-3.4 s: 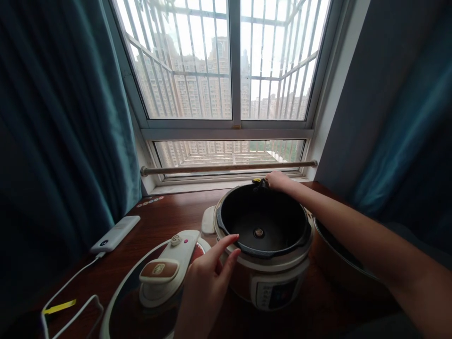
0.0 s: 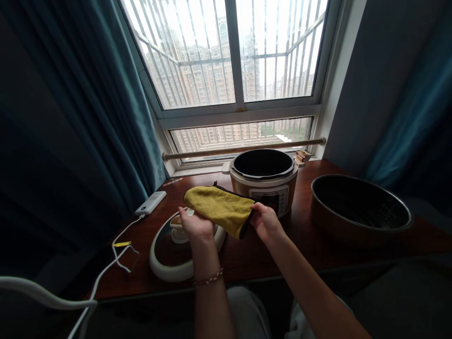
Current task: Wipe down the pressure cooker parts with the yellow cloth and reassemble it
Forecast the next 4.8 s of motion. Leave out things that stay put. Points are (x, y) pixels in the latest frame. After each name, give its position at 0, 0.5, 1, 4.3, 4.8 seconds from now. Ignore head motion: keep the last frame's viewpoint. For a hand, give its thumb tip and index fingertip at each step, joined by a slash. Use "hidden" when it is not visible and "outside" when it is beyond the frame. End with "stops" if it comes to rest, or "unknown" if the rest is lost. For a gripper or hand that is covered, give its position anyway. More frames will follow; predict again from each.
yellow cloth with black trim: (220, 208) (218, 211) (244, 197) hidden (227, 183)
left hand: (183, 201)/(200, 192) (190, 199)/(199, 192) (264, 201)/(264, 191) unknown
right hand: (251, 206)/(254, 202) (255, 213)/(256, 206) (271, 201)/(267, 199) (317, 184)/(319, 182) (322, 185)/(324, 182)

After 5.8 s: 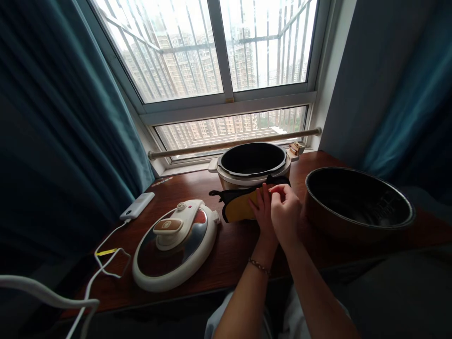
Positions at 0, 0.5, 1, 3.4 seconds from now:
yellow cloth with black trim: (244, 203) (269, 207) (277, 196) hidden
left hand: (275, 201)/(274, 186) (237, 200)/(241, 194) (231, 201)/(235, 198) (229, 206)/(226, 204)
right hand: (276, 194)/(272, 193) (265, 190)/(287, 180) (284, 187)/(287, 177) unknown

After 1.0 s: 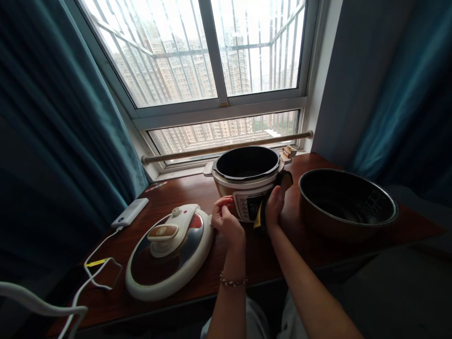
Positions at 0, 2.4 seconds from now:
left hand: (226, 204)/(231, 201) (224, 209)/(222, 207)

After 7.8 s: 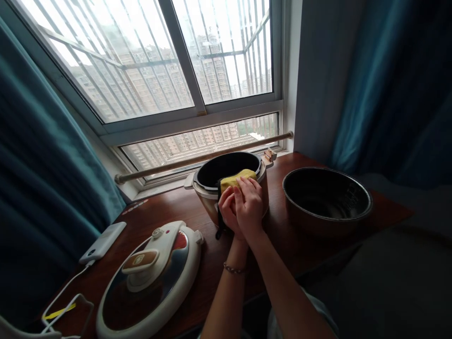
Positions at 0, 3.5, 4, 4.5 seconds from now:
yellow cloth with black trim: (234, 183) (252, 132) (252, 145) (252, 156)
inner pot with black lining: (326, 202) (222, 152) (224, 159) (226, 165)
left hand: (237, 199)/(237, 194) (143, 146)/(158, 142) (151, 154)/(165, 150) (161, 164)/(172, 161)
right hand: (237, 190)/(236, 178) (252, 121)/(256, 120) unknown

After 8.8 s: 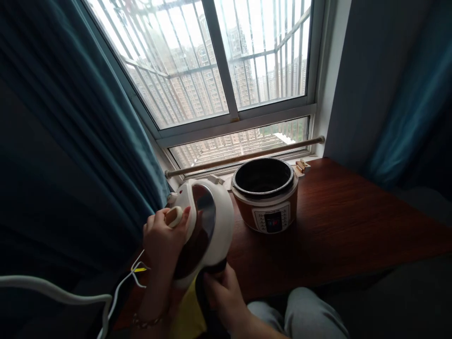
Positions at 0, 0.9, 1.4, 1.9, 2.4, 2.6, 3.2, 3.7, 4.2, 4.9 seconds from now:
yellow cloth with black trim: (194, 306) (286, 223) (325, 257) (337, 263) (321, 227) (297, 177) (275, 181) (275, 181) (273, 183) (309, 216)
white-rimmed pressure cooker lid: (198, 226) (266, 173) (265, 176) stops
left hand: (190, 210)/(174, 211) (272, 153)/(258, 152) (271, 157)/(260, 155) (267, 157)/(257, 155) (269, 158)/(259, 156) (269, 158)/(259, 155) (268, 158)/(259, 157) (269, 158)/(260, 156) (268, 158)/(260, 155) (271, 156)/(259, 153)
right hand: (205, 273)/(203, 262) (287, 199)/(284, 203) (332, 236)/(320, 233) (344, 245)/(336, 240) (320, 217)/(321, 213) (296, 193)/(287, 179) (264, 196)/(256, 183) (268, 195)/(257, 185) (265, 194)/(255, 187) (309, 214)/(305, 212)

